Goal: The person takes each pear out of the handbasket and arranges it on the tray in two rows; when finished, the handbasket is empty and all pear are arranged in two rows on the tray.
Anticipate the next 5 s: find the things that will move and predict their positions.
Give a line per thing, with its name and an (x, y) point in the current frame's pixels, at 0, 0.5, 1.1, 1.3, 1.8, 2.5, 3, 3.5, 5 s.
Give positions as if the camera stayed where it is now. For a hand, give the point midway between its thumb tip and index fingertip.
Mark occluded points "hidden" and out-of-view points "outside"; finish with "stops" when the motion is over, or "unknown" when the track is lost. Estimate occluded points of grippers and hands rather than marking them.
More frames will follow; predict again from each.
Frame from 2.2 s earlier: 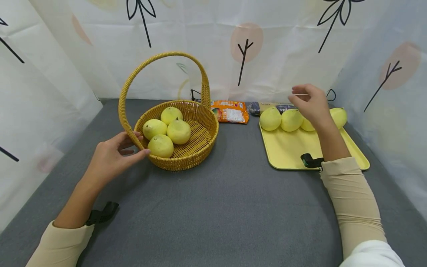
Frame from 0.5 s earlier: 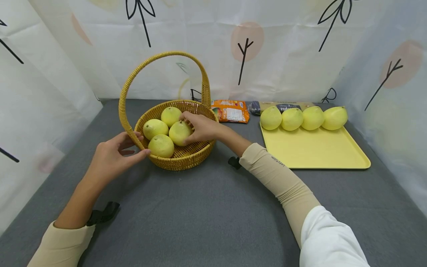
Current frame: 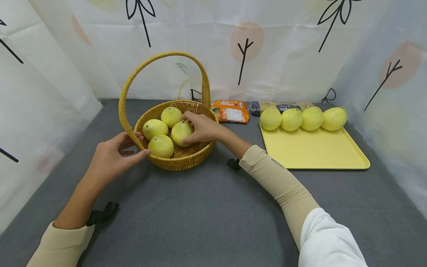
yellow pear: (182, 133) (183, 129) (184, 124) (187, 126) (196, 125) (220, 123) (243, 127) (267, 121) (275, 134)
right hand: (179, 131) (179, 127) (181, 122) (184, 123) (193, 122) (219, 120) (243, 125) (267, 118) (275, 133)

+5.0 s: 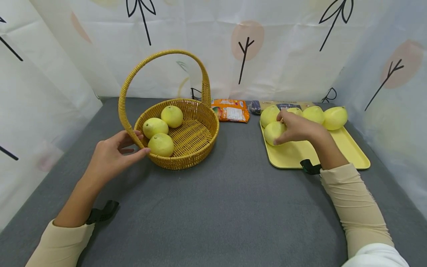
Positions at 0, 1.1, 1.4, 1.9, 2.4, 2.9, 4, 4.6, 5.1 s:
yellow pear: (172, 116) (172, 116) (172, 116) (172, 116) (172, 117) (175, 117) (175, 117) (174, 113) (183, 120)
right hand: (275, 132) (217, 115) (191, 114) (173, 112) (169, 112) (171, 116) (172, 113) (173, 110) (183, 118)

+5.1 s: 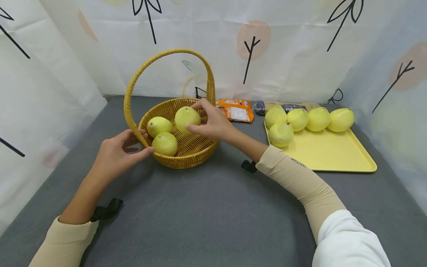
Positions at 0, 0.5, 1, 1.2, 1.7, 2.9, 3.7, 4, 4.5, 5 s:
yellow pear: (187, 120) (197, 123) (216, 124) (226, 124) (246, 128) (309, 117) (305, 136) (306, 140) (305, 139) (304, 137)
right hand: (188, 118) (199, 122) (219, 123) (230, 123) (248, 125) (310, 111) (307, 131) (305, 136) (305, 135) (305, 132)

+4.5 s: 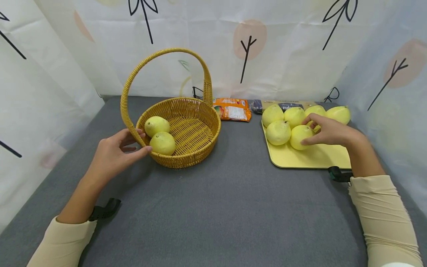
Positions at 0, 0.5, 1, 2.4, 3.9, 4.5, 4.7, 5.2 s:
right hand: (302, 134) (301, 130) (301, 128) (234, 113) (155, 124) (153, 124) (154, 123) (160, 120)

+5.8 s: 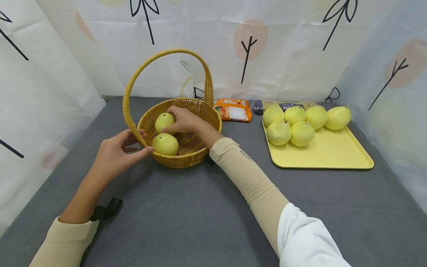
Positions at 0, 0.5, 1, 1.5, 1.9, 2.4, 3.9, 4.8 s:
yellow pear: (165, 123) (168, 122) (171, 117) (177, 118) (187, 119) (204, 118) (297, 109) (329, 125)
right hand: (162, 123) (166, 122) (169, 115) (174, 115) (183, 114) (201, 114) (296, 103) (330, 117)

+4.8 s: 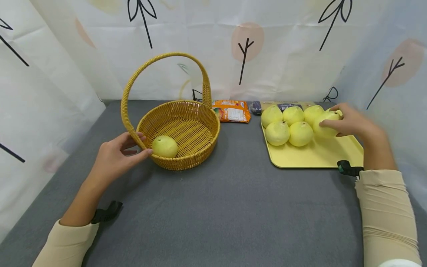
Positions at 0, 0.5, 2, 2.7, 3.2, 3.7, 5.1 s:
yellow pear: (326, 125) (323, 133) stops
yellow pear: (164, 147) (164, 147) (164, 147) (164, 147) (163, 146) (165, 148) (177, 139)
right hand: (328, 116) (320, 127) (261, 114) (170, 142) (156, 145) (159, 144) (171, 138)

